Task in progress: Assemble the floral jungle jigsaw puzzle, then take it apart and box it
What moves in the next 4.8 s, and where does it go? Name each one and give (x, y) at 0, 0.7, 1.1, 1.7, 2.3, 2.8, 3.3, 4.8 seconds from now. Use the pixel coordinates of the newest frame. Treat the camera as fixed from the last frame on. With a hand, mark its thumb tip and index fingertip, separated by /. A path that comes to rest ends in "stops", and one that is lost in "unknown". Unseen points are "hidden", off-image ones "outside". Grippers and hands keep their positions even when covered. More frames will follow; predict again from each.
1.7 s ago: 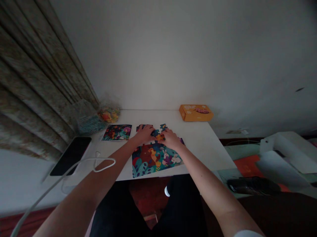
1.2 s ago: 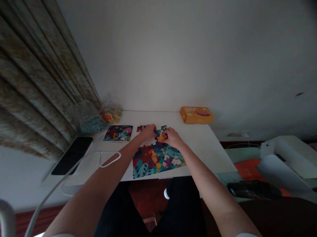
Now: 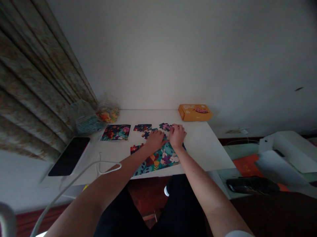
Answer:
left hand: (166, 142)/(164, 136) (167, 139)/(164, 134) (168, 135)/(164, 132) (167, 135)/(162, 132) (168, 130)/(163, 133) (165, 127)/(163, 127) (166, 144)/(167, 138) (152, 145)/(145, 143)
right hand: (173, 128)/(171, 126) (173, 136)/(172, 135) (173, 136)/(173, 135) (173, 135)/(174, 133) (172, 135)/(174, 132) (172, 135)/(174, 132) (172, 135)/(173, 133) (167, 145)/(172, 143)

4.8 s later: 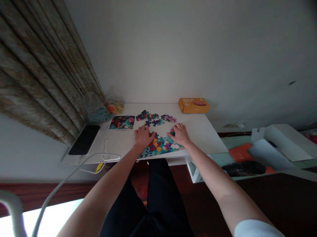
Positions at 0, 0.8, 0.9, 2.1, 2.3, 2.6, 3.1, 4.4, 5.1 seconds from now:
left hand: (154, 133)/(148, 131) (155, 126)/(150, 131) (154, 124)/(149, 128) (162, 145)/(160, 135) (161, 144)/(160, 136) (158, 136)/(156, 129) (155, 144)/(152, 139) (151, 124)/(148, 129) (146, 140)/(143, 138)
right hand: (167, 133)/(172, 131) (170, 130)/(173, 132) (170, 129)/(173, 132) (167, 117)/(167, 114) (171, 131)/(170, 128) (171, 142)/(171, 136) (169, 141)/(172, 137) (169, 136)/(172, 138) (172, 125)/(173, 133)

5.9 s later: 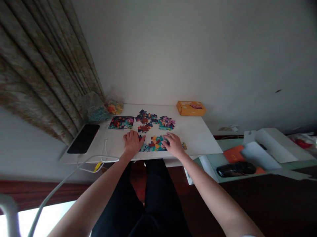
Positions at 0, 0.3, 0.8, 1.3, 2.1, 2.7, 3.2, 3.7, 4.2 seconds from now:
floral jungle jigsaw puzzle: (156, 142) (157, 142) (157, 142) (157, 142) (156, 141) (155, 141) (155, 132) stops
left hand: (143, 136)/(138, 136) (142, 136)/(141, 135) (140, 116)/(137, 114) (148, 153)/(144, 145) (145, 141)/(145, 136) (151, 144)/(150, 134) (164, 145)/(161, 138) (165, 135)/(162, 136) (163, 128)/(158, 133)

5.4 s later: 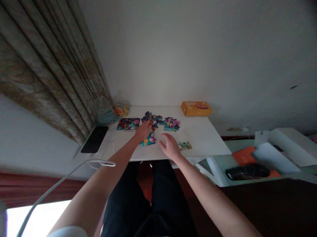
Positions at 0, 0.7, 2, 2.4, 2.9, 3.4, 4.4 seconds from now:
left hand: (150, 125)/(152, 125) (148, 120)/(148, 126) (150, 142)/(151, 136) (151, 142)/(152, 138) (179, 152)/(179, 148) (152, 136)/(156, 134) (153, 138)/(153, 131)
right hand: (160, 140)/(159, 135) (152, 136)/(152, 137) (174, 147)/(174, 142) (175, 148)/(177, 146) (178, 145)/(180, 147) (180, 142)/(180, 147) (173, 128)/(174, 124)

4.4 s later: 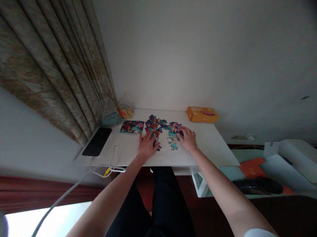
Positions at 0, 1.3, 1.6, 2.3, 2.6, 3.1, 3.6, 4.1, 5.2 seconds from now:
orange cardboard box: (203, 115) (203, 113) (203, 112) (206, 133) (204, 134) (204, 134) stops
left hand: (158, 143)/(157, 136) (165, 139)/(165, 134) (165, 139)/(165, 134) (165, 139)/(165, 135) (165, 139)/(165, 135) (165, 139)/(165, 135) (165, 140)/(165, 135) (164, 139)/(164, 134) (158, 143)/(156, 134)
right hand: (178, 134)/(179, 129) (204, 112)/(198, 115) (205, 109)/(203, 112) (214, 107)/(212, 111) (193, 117)/(192, 118) (198, 130)/(193, 126) (174, 125)/(174, 121) (168, 129)/(171, 129) (162, 132)/(163, 133)

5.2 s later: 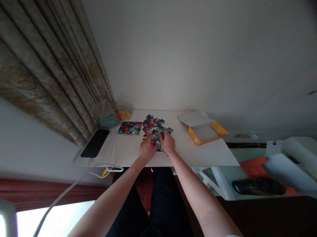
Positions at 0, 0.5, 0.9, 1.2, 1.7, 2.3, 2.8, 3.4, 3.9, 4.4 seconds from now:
floral jungle jigsaw puzzle: (155, 130) (154, 130) (157, 131) (156, 132) (156, 132) (156, 133) (158, 133) (162, 136) (159, 137) (160, 138)
handful of jigsaw pieces: (157, 139) (161, 135) (170, 131) (191, 124) (200, 132) (202, 136) stops
left hand: (155, 144)/(153, 135) (160, 141)/(159, 130) (160, 141)/(160, 132) (161, 149)/(161, 142) (161, 148)/(160, 141) (157, 144)/(156, 138) (156, 120)/(153, 116) (163, 131)/(163, 126) (153, 144)/(151, 136) (155, 143)/(153, 134)
right hand: (158, 133)/(160, 134) (158, 130)/(160, 132) (167, 122)/(168, 129) (190, 114)/(191, 119) (197, 124)/(199, 127) (168, 140)/(168, 135) (159, 144)/(163, 133) (161, 140)/(167, 131) (165, 135)/(170, 130) (162, 131)/(162, 127)

